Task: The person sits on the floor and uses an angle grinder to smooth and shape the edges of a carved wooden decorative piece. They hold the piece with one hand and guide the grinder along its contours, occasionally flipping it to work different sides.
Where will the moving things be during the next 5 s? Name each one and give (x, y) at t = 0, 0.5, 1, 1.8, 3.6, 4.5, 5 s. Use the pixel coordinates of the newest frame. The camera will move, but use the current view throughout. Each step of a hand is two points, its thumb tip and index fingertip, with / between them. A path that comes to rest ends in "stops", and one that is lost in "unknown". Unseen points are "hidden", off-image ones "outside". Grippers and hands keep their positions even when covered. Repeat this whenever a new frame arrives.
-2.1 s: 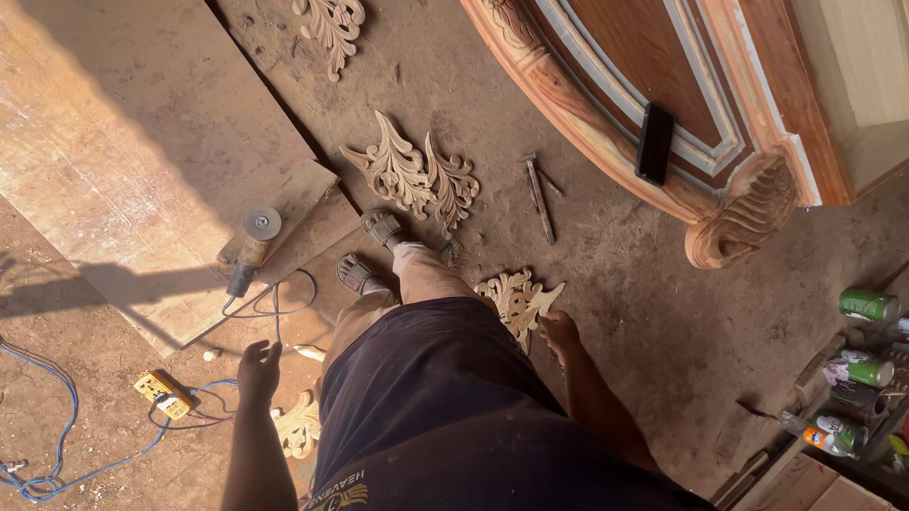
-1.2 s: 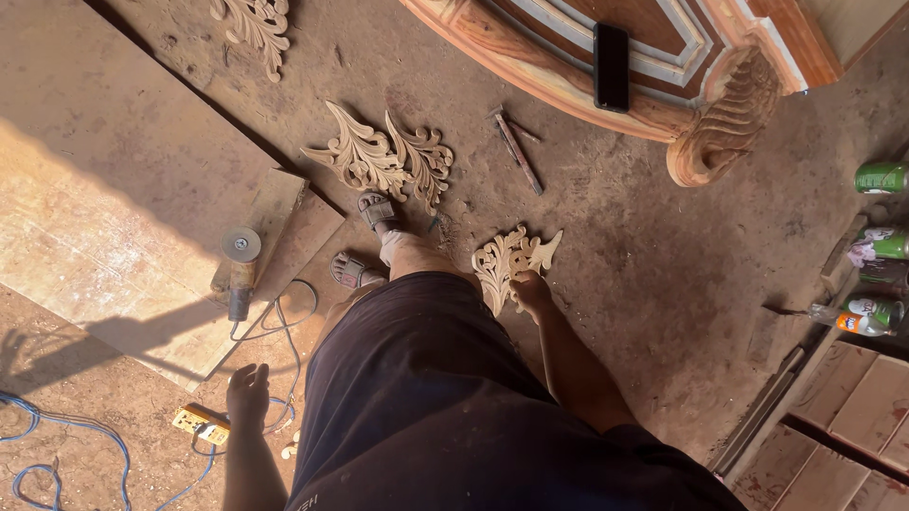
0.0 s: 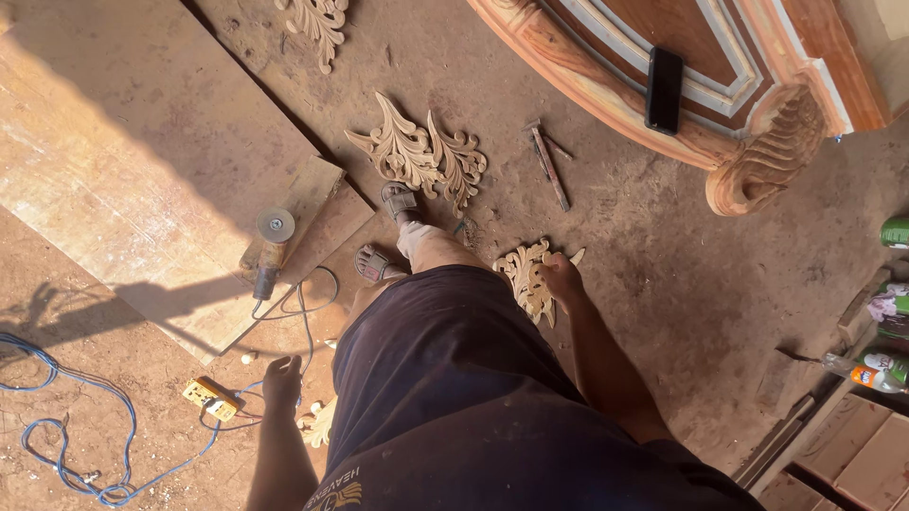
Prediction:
carved wooden leaf ornament: (459, 165) (459, 165) (459, 165) (459, 165) (459, 165) (471, 167) (313, 307)
left hand: (301, 348)/(290, 350) (336, 342)/(323, 340) (358, 330)/(351, 334) (347, 240)/(334, 235) (361, 289)/(346, 280) (354, 300)/(339, 297) (347, 331)/(312, 330)
right hand: (534, 262)/(541, 257) (478, 271)/(482, 265) (426, 297)/(431, 282) (452, 259)/(452, 240) (449, 235)/(446, 212) (480, 169)/(479, 166) (371, 259)/(373, 249)

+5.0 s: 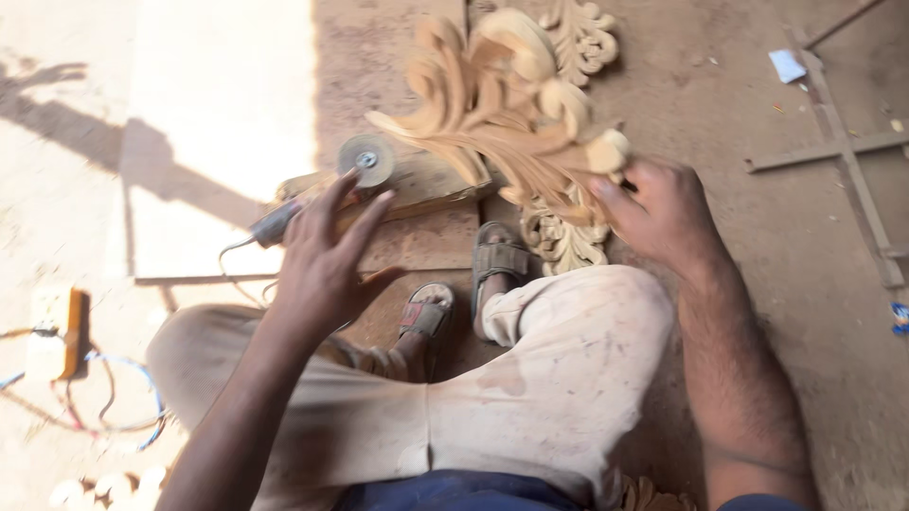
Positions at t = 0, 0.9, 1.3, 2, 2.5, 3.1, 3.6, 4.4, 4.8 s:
angle grinder with sanding disc: (321, 196) (352, 245) (386, 259) (590, 192) (629, 274) (700, 344) (636, 319) (625, 315) (612, 316)
carved wooden leaf ornament: (497, 121) (27, 197) (143, 204) (342, 220) (331, 251) (317, 245) stops
left hand: (396, 280)/(383, 202) outside (87, 219)/(93, 211) (291, 230)/(301, 220) (384, 213)/(379, 214) (590, 412)/(619, 401) (562, 379)/(592, 388) (519, 406)/(530, 331) (409, 369)/(420, 315)
right hand: (591, 186)/(599, 183) (323, 225)/(354, 250) (361, 258)/(392, 257) (557, 207)/(568, 182) (614, 277)/(591, 267) (759, 372)/(671, 277) (670, 315)/(623, 268) (657, 299)/(624, 268) (632, 301)/(605, 274)

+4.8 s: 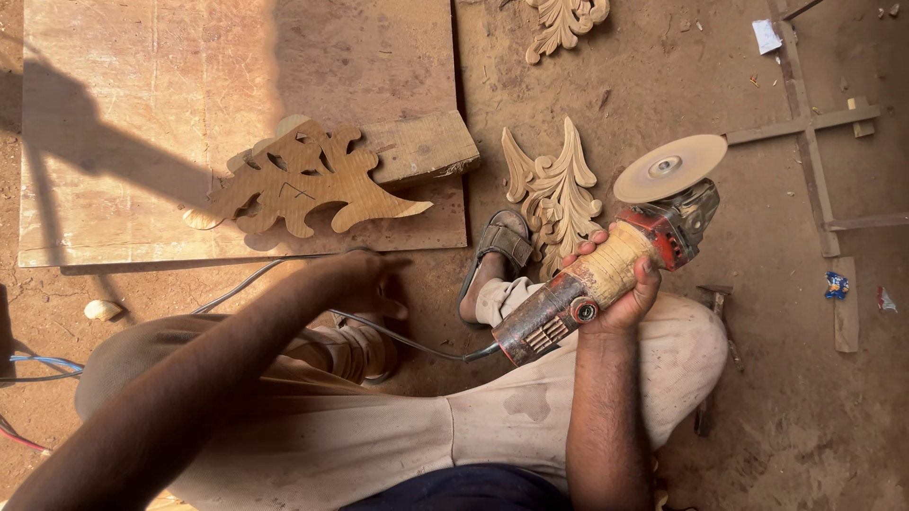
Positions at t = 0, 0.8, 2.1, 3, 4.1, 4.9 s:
angle grinder with sanding disc: (608, 267) (544, 264) (412, 237) (446, 246) (452, 253) (444, 247)
carved wooden leaf ornament: (304, 183) (297, 152) (252, 158) (279, 160) (301, 163) (301, 172)
left hand: (400, 317)/(407, 259) (278, 148)/(278, 145) (287, 163)/(259, 169) (280, 155)/(250, 172) (260, 142)/(241, 163) (259, 156)/(226, 154)
right hand: (649, 260)/(617, 228) (552, 256)/(547, 233) (393, 231)/(400, 207) (429, 229)/(446, 214) (440, 230)/(445, 219) (437, 223)/(441, 214)

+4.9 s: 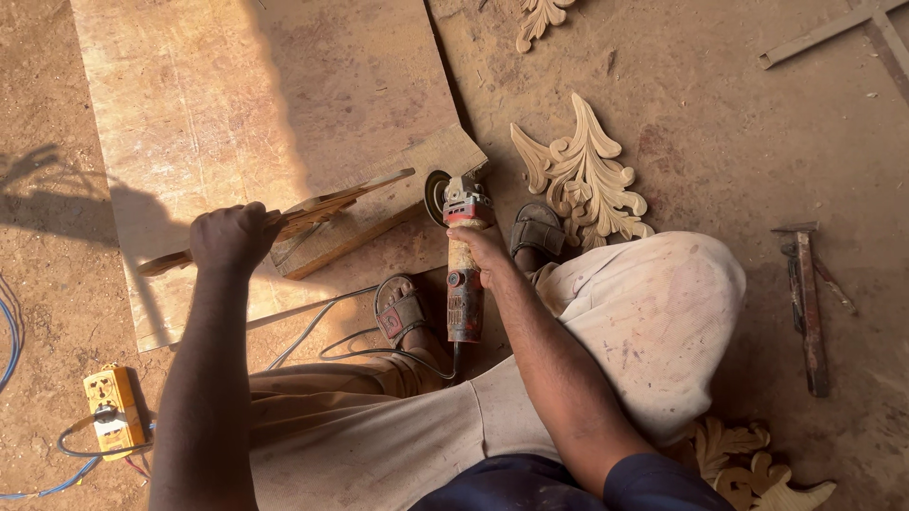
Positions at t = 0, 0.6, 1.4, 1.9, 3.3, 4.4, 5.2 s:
angle grinder with sanding disc: (463, 253) (464, 245) (454, 241) (431, 251) (466, 242) (457, 233) (446, 249)
carved wooden leaf ornament: (284, 220) (282, 206) (281, 208) (326, 200) (384, 187) (398, 193) (349, 152)
left hand: (284, 220)/(259, 226) (275, 222)/(246, 209) (261, 201)/(256, 215) (314, 214)/(311, 224) (376, 191)/(372, 190) (378, 196)/(373, 203) (314, 189)/(312, 184)
right hand: (449, 231)/(453, 222) (451, 223)/(456, 209) (431, 241)/(457, 207) (411, 259)/(441, 214) (447, 242)/(479, 203) (448, 242)/(478, 196) (427, 264)/(452, 210)

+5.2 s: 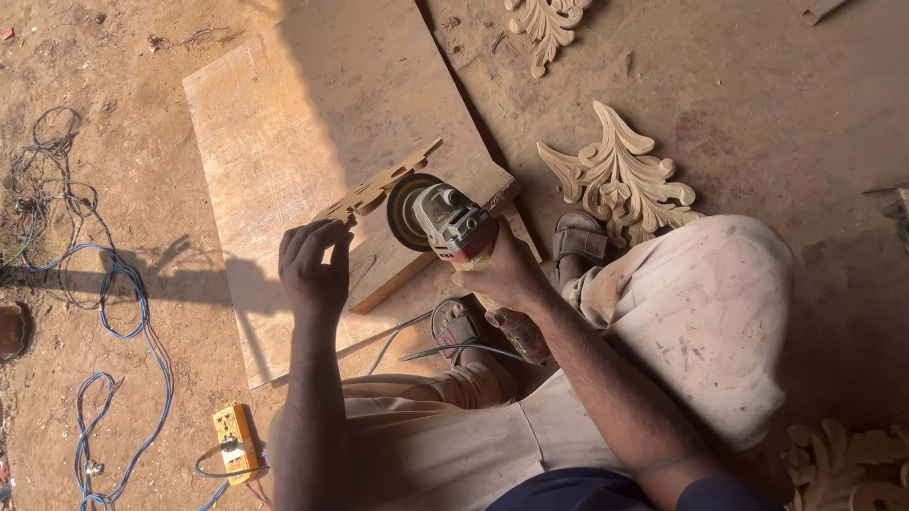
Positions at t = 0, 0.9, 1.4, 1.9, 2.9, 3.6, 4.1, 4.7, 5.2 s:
angle grinder with sanding disc: (477, 263) (464, 249) (490, 248) (487, 260) (501, 233) (456, 253) (464, 262) (471, 258) (474, 257)
carved wooden leaf ornament: (369, 194) (355, 198) (364, 157) (354, 141) (379, 232) (235, 202) (205, 227) (218, 224) (246, 213)
left hand: (348, 231)/(342, 226) (379, 232)/(379, 224) (366, 233)/(359, 233) (351, 235)/(345, 243) (423, 190)/(387, 151) (225, 186)/(154, 204) (189, 216)/(107, 239) (211, 210)/(124, 235) (256, 191)/(185, 211)
right hand: (459, 278)/(478, 225) (453, 272)/(481, 216) (473, 261)/(474, 209) (469, 262)/(461, 226) (487, 229)/(493, 215) (440, 256)/(438, 230) (445, 264)/(439, 237) (452, 262)/(446, 230) (454, 260)/(454, 222)

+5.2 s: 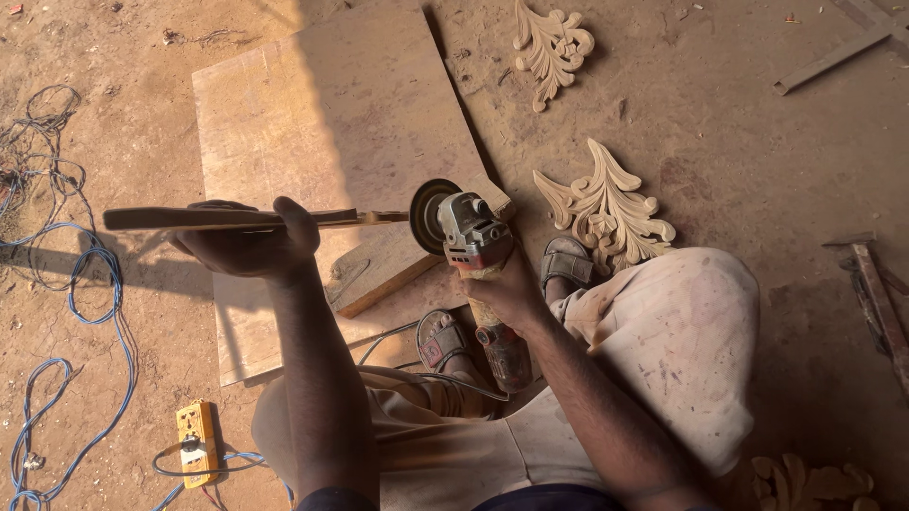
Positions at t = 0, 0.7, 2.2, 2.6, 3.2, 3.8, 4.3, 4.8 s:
angle grinder with sanding disc: (484, 284) (482, 275) (505, 277) (527, 262) (512, 286) (484, 287) (487, 287) (494, 292)
carved wooden leaf ornament: (263, 219) (319, 208) (269, 215) (249, 223) (364, 233) (342, 247) (347, 245) (338, 262)
left hand: (276, 198)/(200, 211) (362, 181)/(321, 198) (259, 195)/(180, 216) (191, 215)/(138, 235) (364, 208)/(331, 215) (340, 233)/(311, 233) (351, 232)/(316, 230) (321, 255)/(271, 267)
right hand: (465, 285)/(466, 247) (463, 284)/(493, 240) (484, 271)/(485, 243) (505, 258)/(510, 223) (492, 279)/(522, 261) (466, 285)/(496, 262) (465, 283)/(499, 258) (472, 284)/(502, 265)

